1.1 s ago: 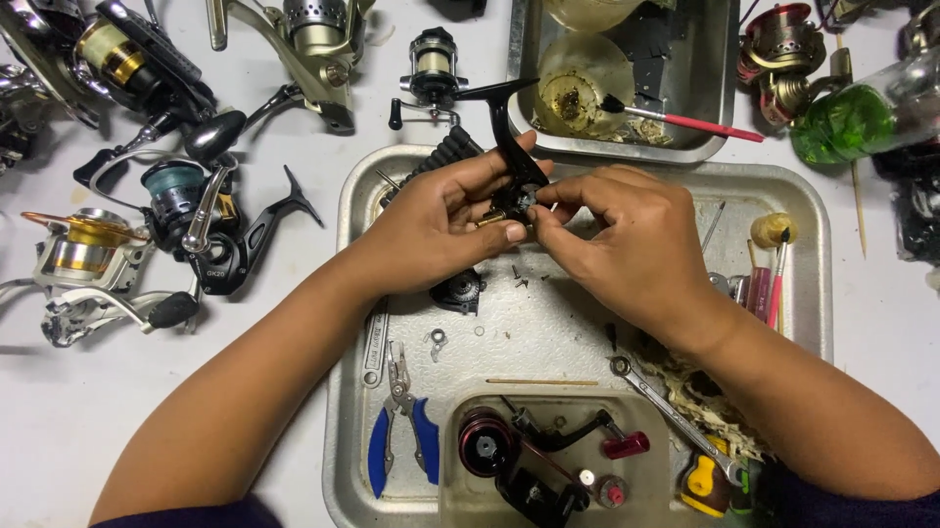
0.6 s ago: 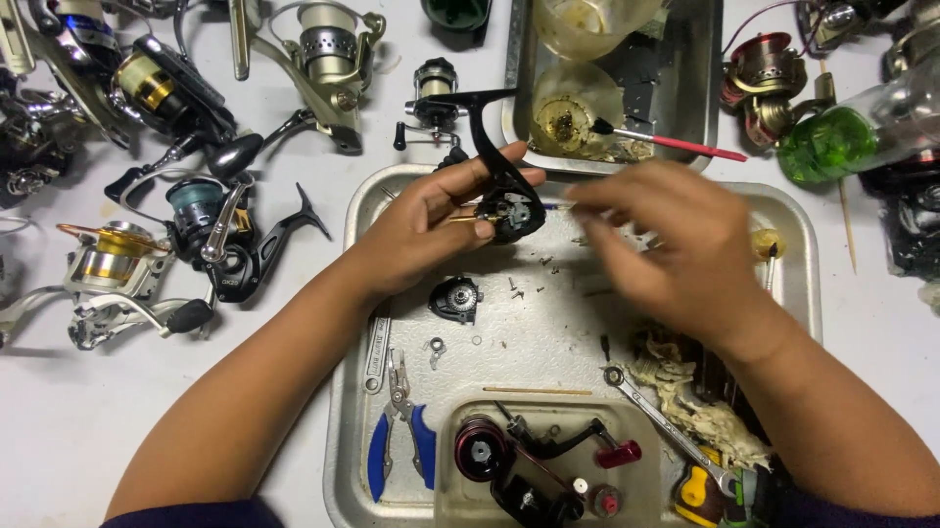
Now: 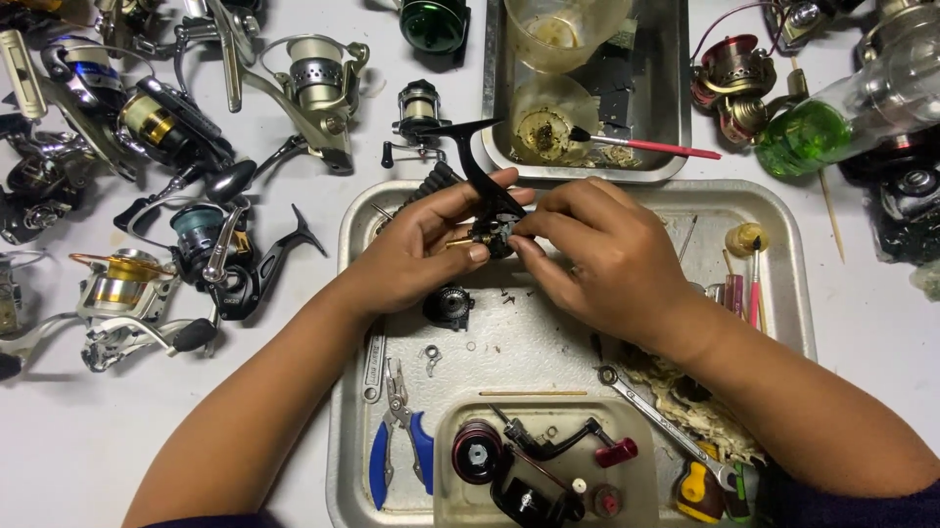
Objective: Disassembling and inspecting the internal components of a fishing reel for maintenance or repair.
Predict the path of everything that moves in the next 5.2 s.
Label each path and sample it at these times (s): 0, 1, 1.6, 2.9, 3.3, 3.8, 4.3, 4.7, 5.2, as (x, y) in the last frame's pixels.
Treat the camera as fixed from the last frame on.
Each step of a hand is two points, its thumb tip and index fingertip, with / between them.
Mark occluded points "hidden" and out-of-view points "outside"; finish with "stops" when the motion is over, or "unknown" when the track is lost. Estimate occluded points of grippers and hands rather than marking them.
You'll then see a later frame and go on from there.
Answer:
black fishing reel body: (491, 210) (481, 196) (406, 129) (349, 84) (459, 113) (494, 169) (498, 172) (500, 173) (508, 180)
thin steel reel shaft: hidden hidden (428, 259) (444, 225) (607, 294) (576, 316) (573, 311) (568, 309) (569, 303)
left hand: (492, 252)/(515, 176) (484, 242)/(491, 160) (414, 163)/(385, 86) (355, 121)/(318, 58) (471, 133)/(443, 94) (520, 169)/(486, 143) (524, 180)/(492, 154) (525, 180)/(492, 154) (538, 193)/(501, 157)
right hand: (519, 237)/(524, 229) (586, 199)/(577, 130) (627, 172)/(639, 176) (466, 235)/(469, 241) (584, 261)/(590, 254) (573, 297)/(559, 293) (571, 289)/(554, 284) (572, 289)/(554, 286) (570, 280)/(558, 281)

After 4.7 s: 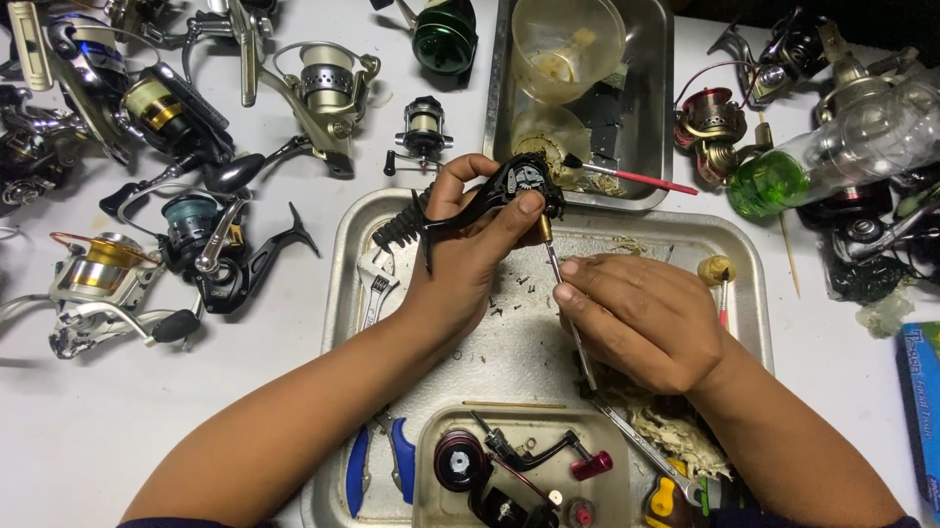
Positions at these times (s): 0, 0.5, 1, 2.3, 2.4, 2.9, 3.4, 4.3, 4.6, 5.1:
black fishing reel body: (507, 188) (514, 194) (508, 180) (497, 172) (498, 170) (506, 180) (516, 196) (521, 202) stops
thin steel reel shaft: (570, 315) (570, 310) (561, 298) (539, 281) (539, 280) (541, 285) (546, 289) stops
left hand: (532, 196)/(499, 170) (543, 208)/(507, 173) (531, 197)/(497, 163) (518, 201)/(468, 154) (519, 200)/(468, 152) (524, 213)/(476, 162) (531, 228)/(487, 172) (534, 235)/(492, 177) stops
right hand: (571, 299)/(554, 294) (570, 291)/(557, 291) (582, 268)/(570, 254) (546, 310)/(529, 304) (546, 311)/(531, 303) (544, 315)/(532, 305) (546, 311)/(531, 310) (547, 309)/(530, 304) stops

